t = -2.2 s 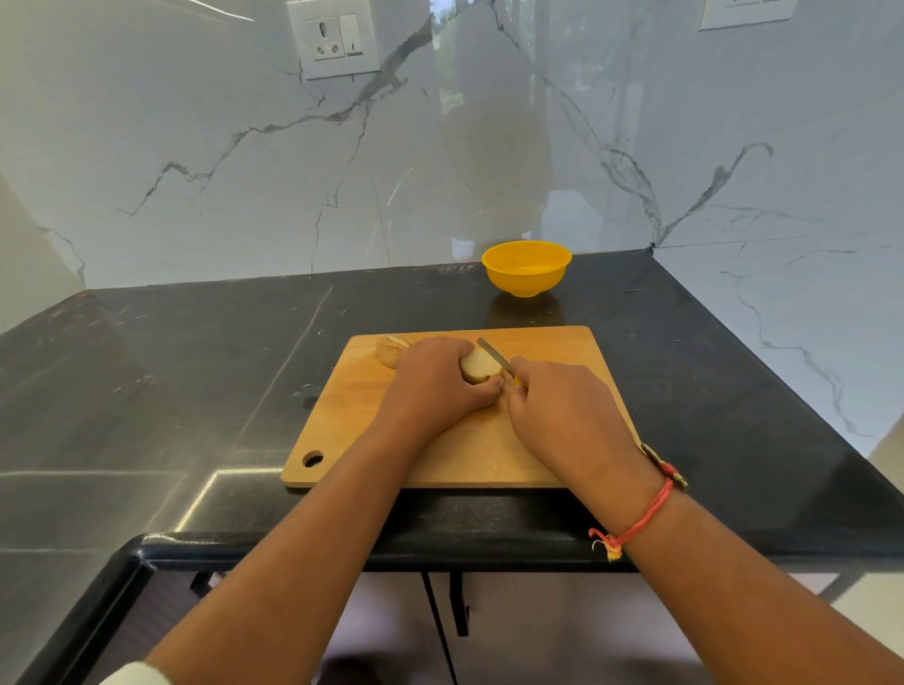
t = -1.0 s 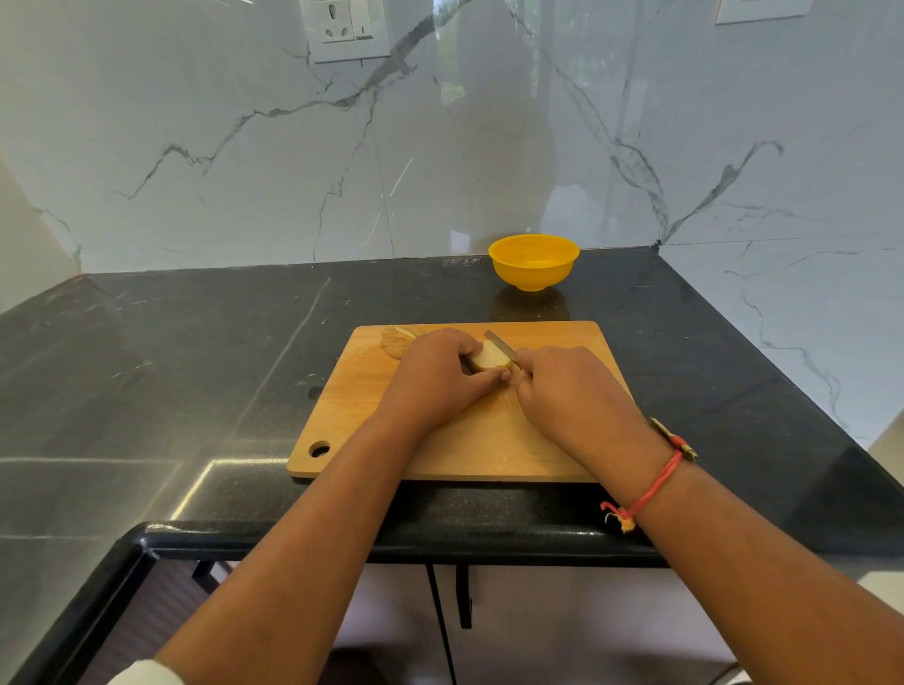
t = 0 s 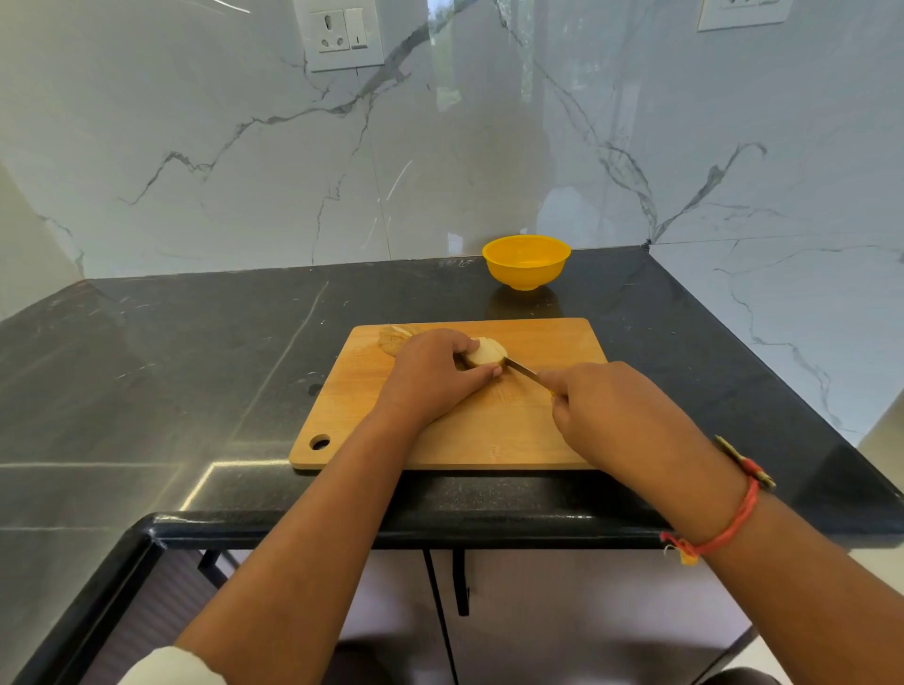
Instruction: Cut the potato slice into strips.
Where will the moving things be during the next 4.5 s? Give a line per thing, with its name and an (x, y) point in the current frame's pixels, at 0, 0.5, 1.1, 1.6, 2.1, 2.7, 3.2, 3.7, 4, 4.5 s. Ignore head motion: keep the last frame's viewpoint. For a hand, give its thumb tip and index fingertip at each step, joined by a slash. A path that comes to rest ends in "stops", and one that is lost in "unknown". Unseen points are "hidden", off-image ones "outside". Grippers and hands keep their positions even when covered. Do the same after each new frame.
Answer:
small knife with yellow handle: (531, 376) (509, 350) (499, 346) (528, 379) (523, 356) (495, 342) (504, 358) (537, 388) (506, 359) (486, 348)
right hand: (559, 402)/(529, 375) (520, 354)/(511, 358) (506, 354)/(504, 357) (547, 386)/(531, 385) (535, 362)/(528, 368) (502, 344)/(513, 353) (515, 365)/(522, 370) (557, 395)/(570, 423) (514, 362)/(524, 381) (490, 356)/(496, 355)

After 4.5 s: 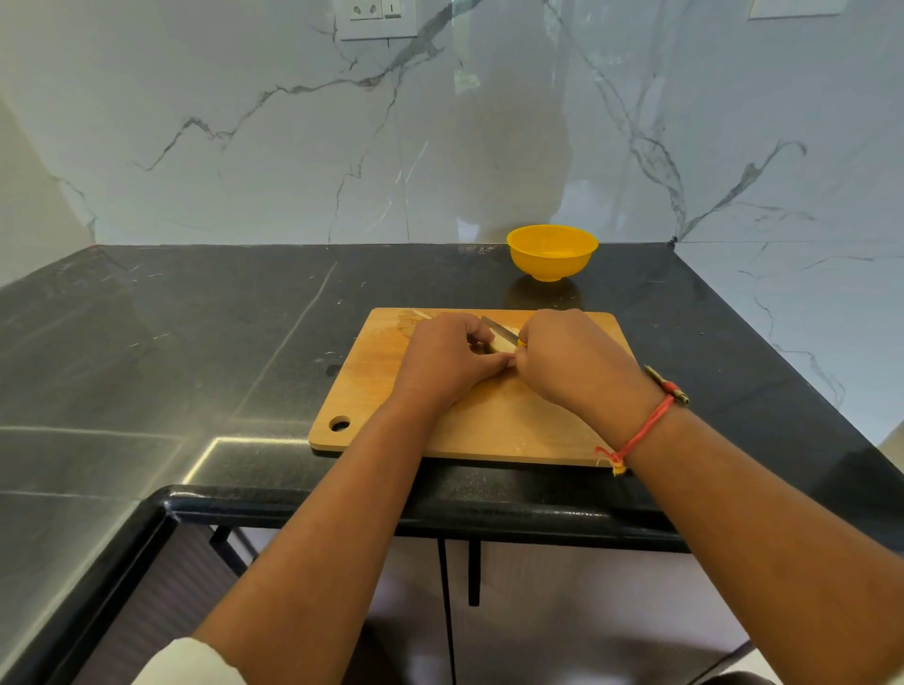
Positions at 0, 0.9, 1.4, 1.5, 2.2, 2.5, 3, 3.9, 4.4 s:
small knife with yellow handle: (511, 338) (548, 372) (563, 382) (571, 378) (511, 337) (509, 331) (508, 333) (520, 348) (538, 362)
right hand: (516, 346)/(521, 345) (564, 383)/(564, 390) (587, 395)/(573, 400) (588, 385)/(583, 402) (516, 342)/(520, 357) (518, 337)/(520, 348) (516, 339)/(519, 352) (531, 354)/(535, 360) (552, 369)/(550, 379)

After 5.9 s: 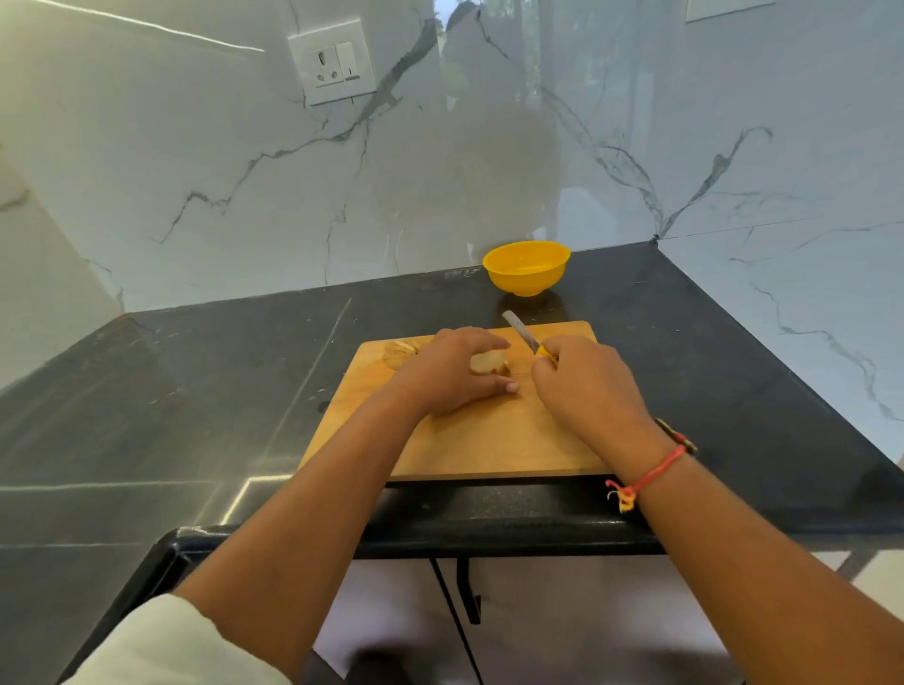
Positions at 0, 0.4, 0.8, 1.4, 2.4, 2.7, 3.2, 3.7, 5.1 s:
small knife with yellow handle: (533, 343) (533, 347) (516, 357) (474, 360) (478, 365) (477, 366) (477, 366) (477, 367) (544, 363)
thick round potato slice: (489, 363) (489, 361) (456, 360) (370, 380) (365, 380) (365, 379) (377, 377) (381, 377) (372, 379)
left hand: (518, 383)/(509, 342) (516, 372)/(513, 353) (476, 367)/(473, 347) (397, 384)/(387, 359) (381, 397)/(358, 365) (377, 393)/(354, 361) (365, 392)/(369, 379) (387, 371)/(378, 350) (509, 355)/(501, 334)
right hand: (545, 355)/(542, 378) (539, 354)/(533, 376) (520, 360)/(509, 363) (480, 364)/(479, 391) (482, 368)/(476, 375) (483, 368)/(477, 382) (481, 369)/(476, 378) (481, 367)/(476, 372) (549, 362)/(542, 361)

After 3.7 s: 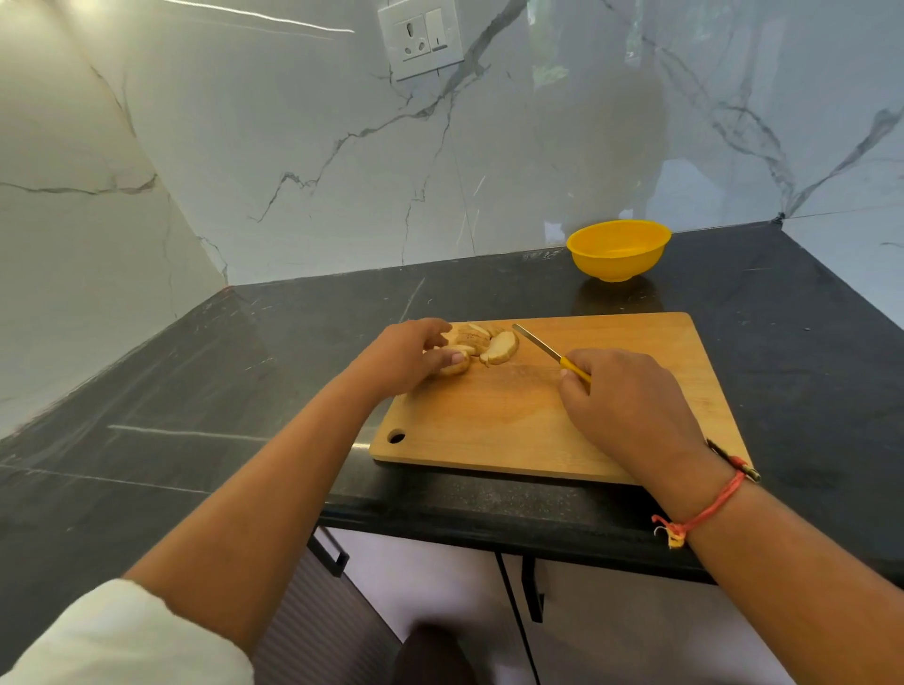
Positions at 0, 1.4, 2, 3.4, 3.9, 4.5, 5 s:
small knife with yellow handle: (557, 357) (635, 358) (636, 366) (632, 361) (605, 359) (628, 377) (613, 364)
left hand: (460, 355)/(451, 333) (593, 346)/(584, 323) (594, 347)/(595, 344) (586, 350)/(583, 342) (580, 350)/(584, 345) (584, 351)/(583, 348) (581, 354)/(572, 334)
right hand: (562, 358)/(555, 362) (642, 358)/(633, 356) (642, 369)/(636, 382) (635, 360)/(626, 349) (613, 365)/(607, 362) (651, 393)/(630, 382) (615, 365)/(608, 349)

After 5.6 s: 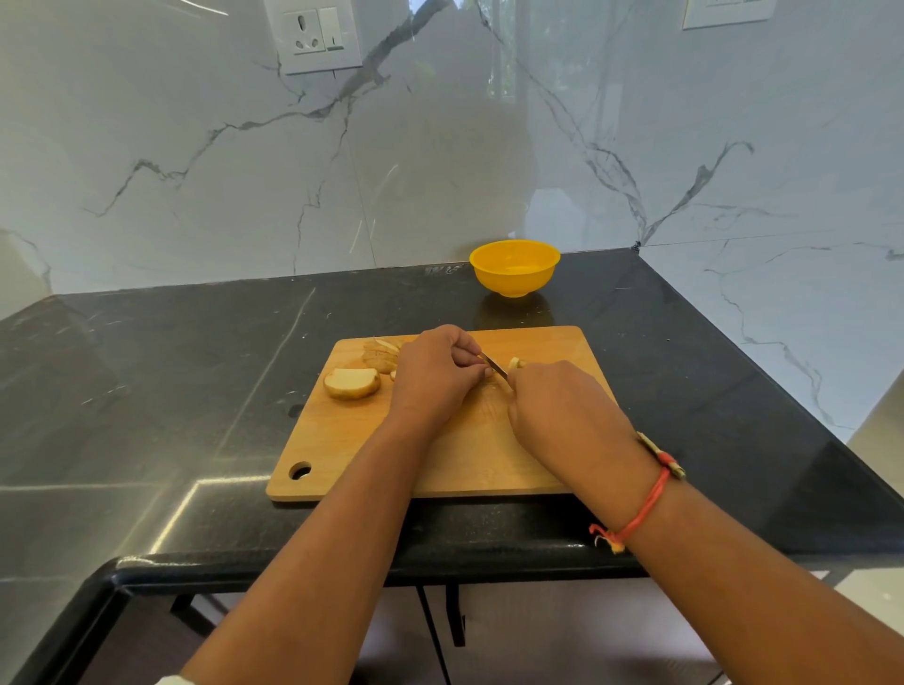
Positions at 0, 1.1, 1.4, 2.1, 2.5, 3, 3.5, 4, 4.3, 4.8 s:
small knife with yellow handle: (504, 374) (555, 355) (565, 353) (560, 357) (560, 357) (569, 351) (563, 347) (513, 372) stops
small cut potato bits: (506, 366) (509, 365) (510, 360) (499, 360) (493, 355) (516, 343) (527, 343) stops
left hand: (491, 367)/(482, 355) (504, 367)/(493, 340) (526, 375)/(527, 343) (501, 369)/(518, 365) (502, 363)/(514, 358) (523, 349)/(532, 341) (499, 336)/(497, 312) (366, 400)/(366, 373) (365, 389)/(362, 371) (364, 381)/(354, 384)
right hand: (514, 380)/(506, 377) (564, 363)/(550, 365) (573, 361)/(563, 371) (567, 357)/(555, 356) (565, 358)/(553, 359) (575, 355)/(565, 368) (566, 355)/(554, 348) (523, 378)/(508, 353) stops

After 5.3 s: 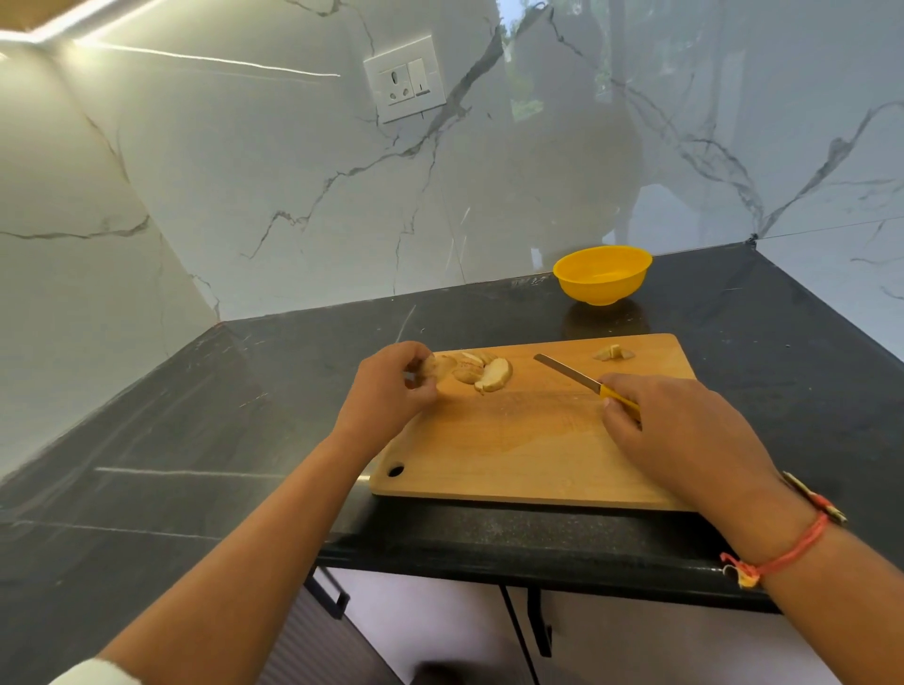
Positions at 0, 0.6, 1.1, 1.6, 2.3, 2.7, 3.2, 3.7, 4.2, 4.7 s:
small knife with yellow handle: (592, 384) (516, 330) (515, 388) (497, 416) (483, 411) (477, 405) (474, 405) (477, 409) (494, 423) (509, 427)
thick round potato slice: (431, 369) (456, 372) (467, 402) (462, 402) (457, 403) (455, 401) (453, 403) (454, 404) (459, 404) (461, 403)
left hand: (432, 379)/(434, 365) (452, 375)/(451, 356) (470, 410)/(477, 398) (489, 417)/(452, 379) (482, 417)/(440, 374) (481, 412)/(433, 374) (480, 411)/(431, 377) (479, 415)/(437, 377) (480, 415)/(454, 381) (487, 417)/(462, 387)
right hand: (599, 388)/(587, 364) (485, 358)/(491, 363) (521, 389)/(510, 383) (507, 418)/(489, 403) (491, 426)/(485, 415) (488, 445)/(492, 415) (475, 414)/(481, 407) (489, 425)/(483, 408) (517, 441)/(507, 434) (512, 432)/(492, 419)

